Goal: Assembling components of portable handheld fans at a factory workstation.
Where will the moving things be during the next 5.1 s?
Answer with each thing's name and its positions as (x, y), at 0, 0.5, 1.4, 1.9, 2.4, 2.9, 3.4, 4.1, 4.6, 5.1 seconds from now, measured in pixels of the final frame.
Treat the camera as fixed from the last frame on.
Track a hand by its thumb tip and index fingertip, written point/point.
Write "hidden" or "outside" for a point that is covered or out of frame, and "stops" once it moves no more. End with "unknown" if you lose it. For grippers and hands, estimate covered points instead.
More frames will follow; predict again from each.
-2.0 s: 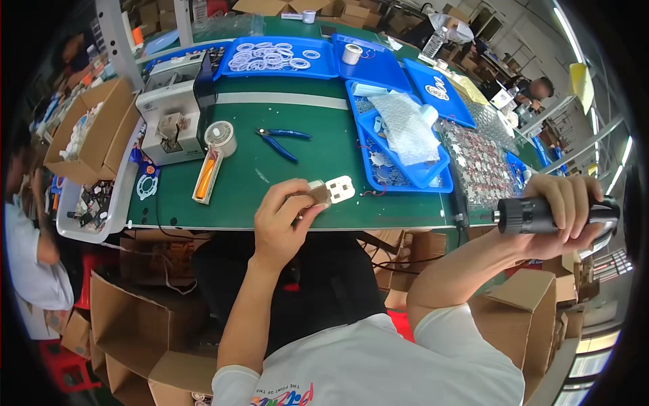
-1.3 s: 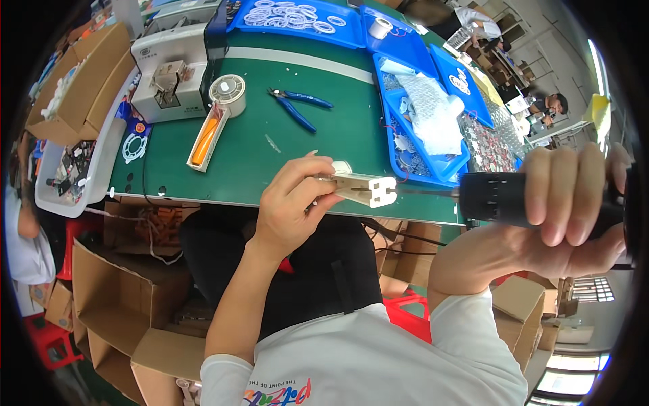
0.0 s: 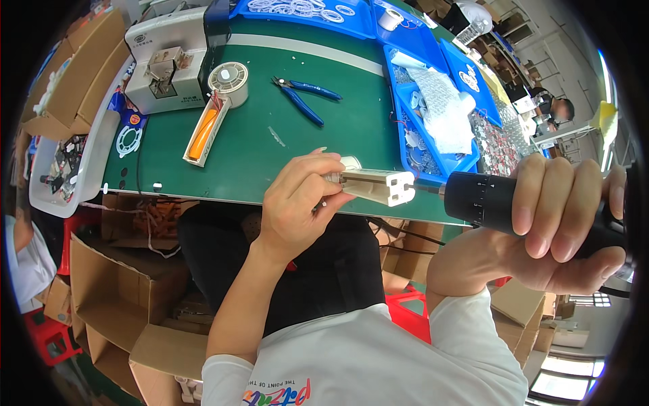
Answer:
black electric screwdriver: (515, 206) (535, 195) (519, 198) (510, 204) (513, 202) (538, 201) (399, 76) (377, 101) stops
white fan handle shell: (377, 187) (375, 180) (385, 181) (380, 190) (383, 186) (385, 182) (393, 140) (465, 256) (484, 303) (491, 292)
white cylindrical fan head: (345, 168) (344, 168) (348, 176) (340, 178) (342, 178) (345, 177) (392, 176) (415, 278) (484, 289) (490, 288)
left hand: (348, 192)/(335, 196) (341, 190)/(336, 178) (349, 191)/(347, 164) (339, 200)/(340, 178) unknown
right hand: (600, 287)/(618, 203) (614, 244)/(619, 180) (613, 260)/(623, 178) (601, 272)/(611, 179) (609, 268)/(623, 179) unknown

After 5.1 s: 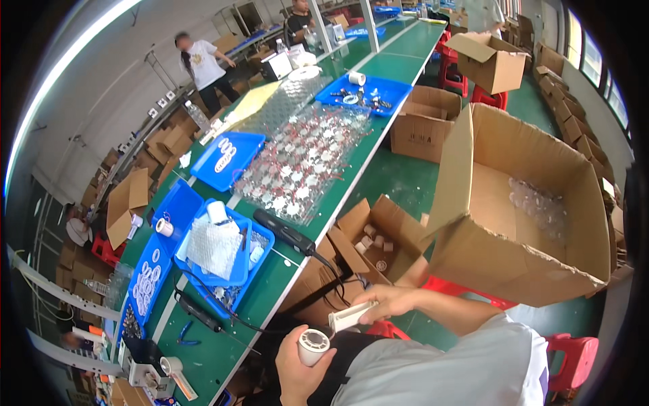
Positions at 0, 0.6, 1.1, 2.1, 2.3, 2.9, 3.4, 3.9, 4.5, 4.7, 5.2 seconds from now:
white fan handle shell: (352, 316) (333, 352) (331, 359) (346, 336) (357, 267) hidden hidden hidden hidden hidden hidden
white cylindrical fan head: (313, 346) (275, 375) (284, 381) (267, 378) (284, 381) (290, 369) (270, 405) outside outside (211, 383) (232, 343)
clear plastic fan insert: hidden hidden hidden hidden hidden hidden hidden hidden (295, 384) (338, 352) (548, 207)
small metal plate with red wires: (314, 339) (274, 368) (281, 374) (264, 372) (280, 374) (282, 366) outside outside hidden hidden hidden
left hand: (328, 354)/(304, 331) (296, 377)/(265, 360) (301, 380)/(270, 369) (284, 373)/(257, 368) (301, 379)/(273, 367) (298, 377)/(271, 351) outside/(246, 382) outside/(240, 384) outside/(193, 397) (204, 382)/(192, 372) (213, 339)/(213, 336)
right hand: (365, 326)/(361, 326) (346, 360)/(337, 358) (341, 367)/(326, 359) (354, 340)/(345, 330) (362, 276)/(361, 275) (338, 347)/(324, 342) outside/(262, 387) outside/(262, 389) (310, 394)/(286, 380) (351, 370)/(330, 347) (547, 208)/(549, 198)

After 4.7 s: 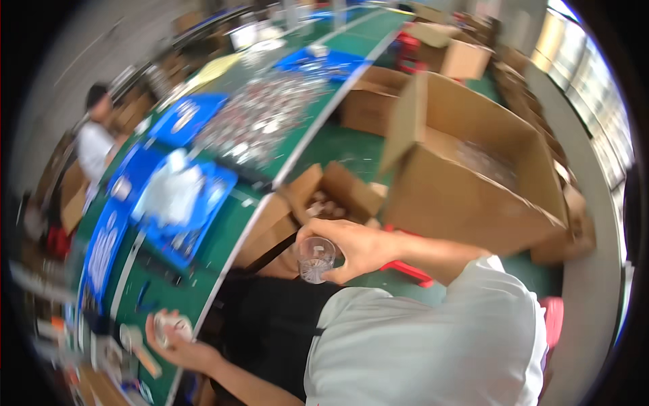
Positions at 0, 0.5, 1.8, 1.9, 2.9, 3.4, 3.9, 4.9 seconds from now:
white cylindrical fan head: (172, 329) (194, 289) outside outside (149, 369) (134, 370) outside outside
clear plastic fan insert: (315, 258) (500, 156) hidden hidden hidden hidden hidden hidden
small metal plate with red wires: hidden hidden hidden hidden (163, 364) (147, 361) (155, 392) (191, 357)
left hand: (165, 327)/(151, 317) (172, 284)/(172, 284) outside outside (176, 359)/(150, 350) (147, 373)/(143, 348) (152, 405)/(148, 378) outside/(187, 405)
right hand: (331, 279)/(307, 252) (499, 155)/(500, 149) outside outside (123, 164)/(124, 168) (169, 364)/(166, 361) (174, 387)/(170, 386) (183, 348)/(186, 348)

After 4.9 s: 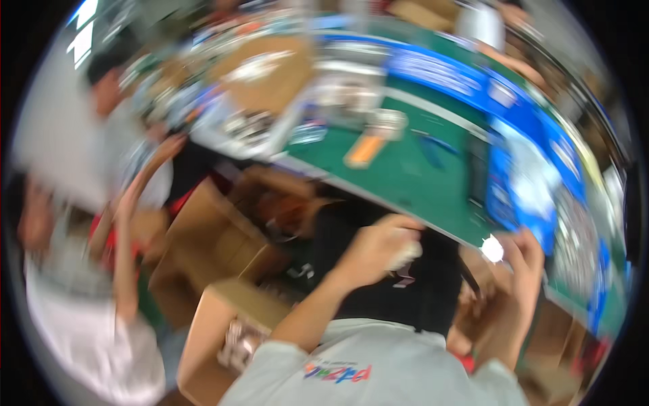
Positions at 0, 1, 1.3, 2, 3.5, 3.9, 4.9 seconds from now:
white cylindrical fan head: (405, 254) (422, 254) (420, 258) (459, 195) (448, 184) stops
small metal plate with red wires: (492, 249) hidden hidden (572, 269) hidden hidden hidden
purple handheld fan: hidden hidden (102, 326) (102, 326) (306, 243) (463, 112) (428, 112)
light blue handheld fan: hidden hidden (109, 389) (109, 389) (284, 318) (412, 204) (416, 181)
left hand: (407, 236)/(415, 229) (446, 267)/(445, 260) (436, 299)/(434, 285) (461, 237)/(457, 196) (338, 357)/(301, 338) (435, 235)/(456, 202) (431, 228)/(437, 181)
right hand: (505, 244)/(503, 245) (580, 276)/(582, 268) (577, 266)/(577, 257) (554, 264)/(554, 254) (380, 283)/(362, 243) (487, 144)/(485, 110) (509, 141)/(503, 133)

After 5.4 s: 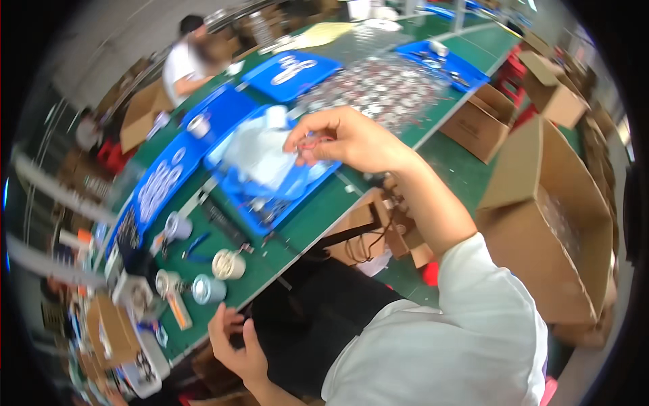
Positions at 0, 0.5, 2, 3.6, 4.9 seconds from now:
small metal plate with red wires: (309, 147) (452, 60) hidden hidden hidden
light blue handheld fan: (207, 289) (207, 289) (207, 289) (207, 289) (216, 298)
left hand: (248, 322)/(224, 304) (267, 305)/(266, 300) (218, 343)/(213, 334) (228, 340)/(223, 333) (206, 328)/(188, 302)
right hand: (317, 149)/(295, 143) (450, 59)/(452, 56) (354, 72)/(350, 69) (403, 251)/(408, 245) (227, 294)/(211, 284)

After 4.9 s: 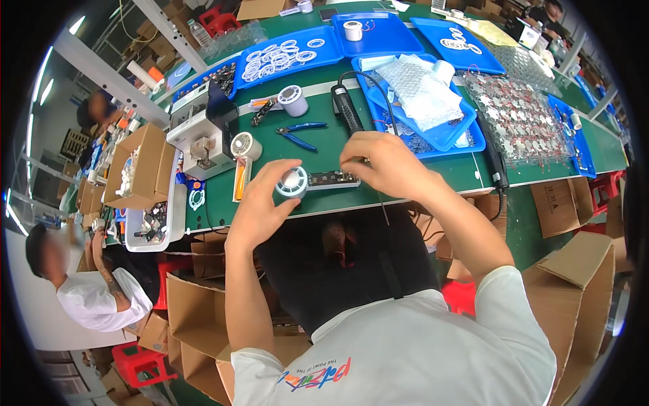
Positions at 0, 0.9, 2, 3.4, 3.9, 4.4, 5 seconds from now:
light blue handheld fan: (297, 183) (283, 182) (300, 168) (295, 171) stops
blue-handled cutting pliers: (298, 134) (298, 134) (298, 134) (352, 191) (349, 192) (345, 193) (355, 196)
left hand: (295, 202)/(298, 164) (260, 207)/(261, 175) (300, 191)/(314, 188) (304, 188)/(320, 185) (305, 188)/(320, 184) (304, 191)/(317, 187) (303, 193)/(322, 189)
right hand: (350, 181)/(341, 160) (312, 192)/(307, 192) (334, 182)/(330, 167) (345, 186)/(336, 174) (345, 189)/(338, 176) (344, 192)/(337, 179) (351, 191)/(343, 177)

